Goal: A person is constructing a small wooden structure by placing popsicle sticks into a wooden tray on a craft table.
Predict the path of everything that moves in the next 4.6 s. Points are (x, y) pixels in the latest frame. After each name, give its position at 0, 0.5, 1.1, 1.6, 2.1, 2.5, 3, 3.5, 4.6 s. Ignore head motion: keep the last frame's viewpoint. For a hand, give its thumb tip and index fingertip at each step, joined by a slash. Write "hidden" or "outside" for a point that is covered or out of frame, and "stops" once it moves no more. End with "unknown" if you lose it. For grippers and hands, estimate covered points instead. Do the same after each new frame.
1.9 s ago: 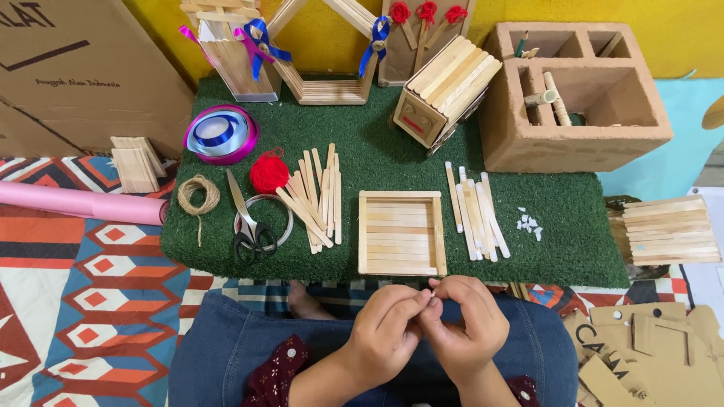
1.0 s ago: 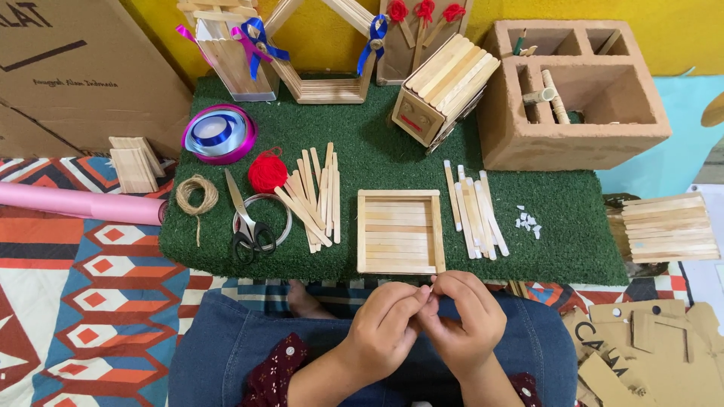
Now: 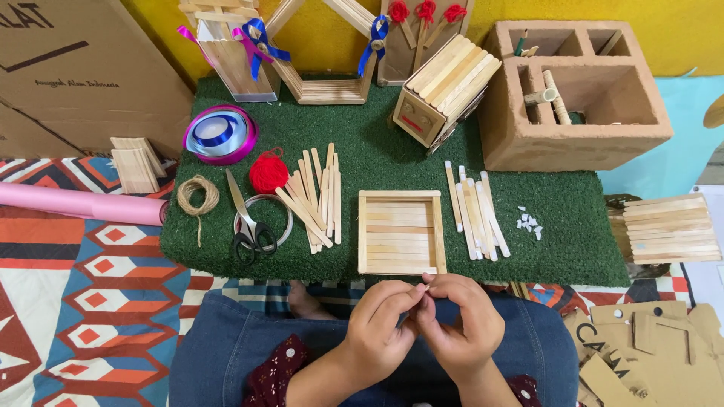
right hand: (420, 302)/(431, 293) (418, 304)/(426, 295) (426, 298)/(434, 287) (436, 297)/(442, 293) (431, 296)/(439, 287) (433, 297)/(444, 290) (433, 297)/(443, 291) (427, 298)/(442, 291) (435, 297)/(436, 291)

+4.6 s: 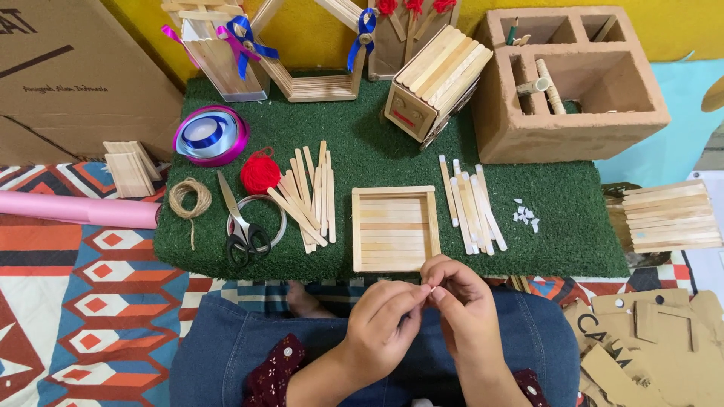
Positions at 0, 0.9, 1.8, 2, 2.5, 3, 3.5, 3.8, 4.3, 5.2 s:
popsicle stick with taped ends: (430, 292) (428, 294) (428, 290) (431, 288) (435, 291) (415, 304) (402, 294) (401, 292) (382, 275) (371, 252)
left hand: (420, 306)/(427, 287) (424, 310)/(427, 285) (423, 313)/(425, 280) (423, 318)/(428, 282) (431, 314)/(430, 286) (417, 298)/(416, 272) (404, 288)/(397, 260) (402, 285)/(395, 256) (378, 266)/(361, 238) (399, 277)/(396, 276)
right hand: (430, 294)/(431, 287) (438, 291)/(437, 284) (431, 294)/(439, 282) (431, 292)/(442, 284) (437, 292)/(443, 286) (493, 267)/(491, 260) (536, 226)/(544, 227) (541, 232)/(541, 227) (436, 290)/(434, 272) (415, 288)/(418, 276)

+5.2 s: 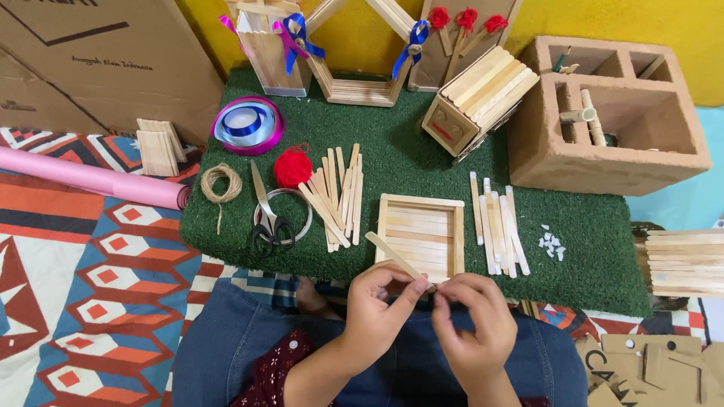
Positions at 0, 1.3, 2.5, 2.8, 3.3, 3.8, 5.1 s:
popsicle stick with taped ends: (398, 260) (404, 260) (400, 263) (402, 263) (400, 263) (402, 268) (413, 278)
right hand: (438, 301)/(444, 290) (428, 300)/(435, 287) (424, 301)/(426, 290) (425, 302)/(425, 293) (425, 301)/(425, 294) (425, 300)/(426, 289) (428, 298)/(437, 285)

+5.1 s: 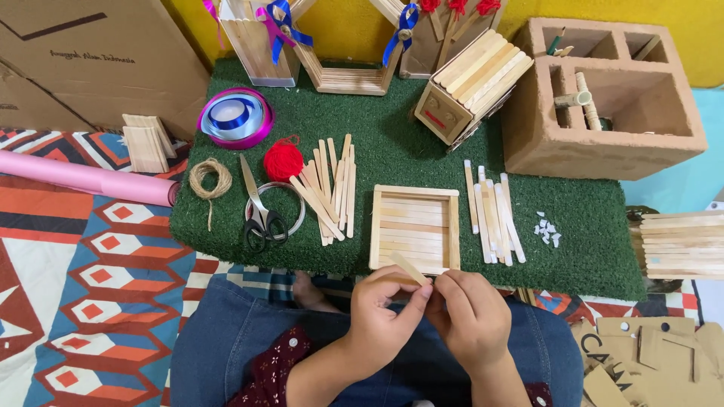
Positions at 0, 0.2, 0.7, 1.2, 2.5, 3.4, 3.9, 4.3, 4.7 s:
popsicle stick with taped ends: (411, 270) (403, 261) (394, 249) (410, 264) (381, 234) (403, 211) (415, 196) stops
left hand: (429, 293)/(427, 292) (426, 287)/(424, 289) (415, 276)/(412, 279) (425, 286)/(422, 286) (380, 245)/(381, 233) (376, 219)/(378, 203) (375, 199)/(380, 184) stops
right hand: (427, 291)/(436, 277) (427, 292)/(435, 283) (433, 295)/(432, 278) (426, 291)/(434, 281) (571, 243)/(571, 232) (457, 231)/(457, 222) (458, 208)/(455, 196) stops

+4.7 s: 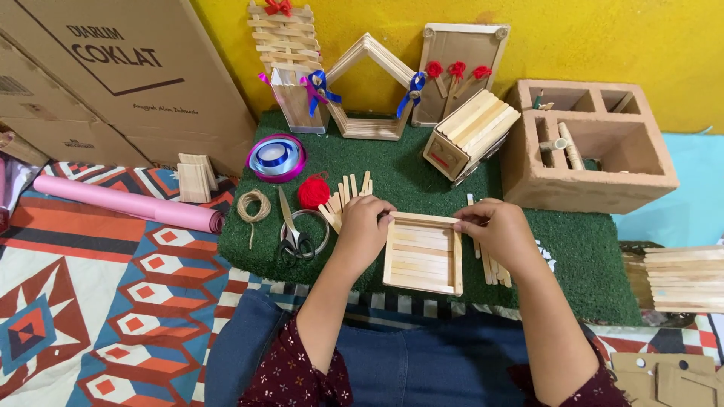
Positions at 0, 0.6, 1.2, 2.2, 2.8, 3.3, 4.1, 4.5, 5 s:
left hand: (390, 219)/(395, 214) (390, 221)/(397, 215) (388, 217)/(395, 215) (391, 217)/(397, 217) (378, 230)/(397, 216) (383, 233)/(397, 219) (384, 234)/(401, 219) (375, 234)/(387, 205) (433, 311)/(438, 286)
right hand: (459, 231)/(457, 218) (462, 227)/(458, 219) (462, 226)/(459, 220) (461, 229)/(459, 222) (483, 234)/(465, 223) (464, 239)/(453, 230) (464, 242)/(445, 223) (513, 245)/(515, 243) (518, 257)/(520, 253)

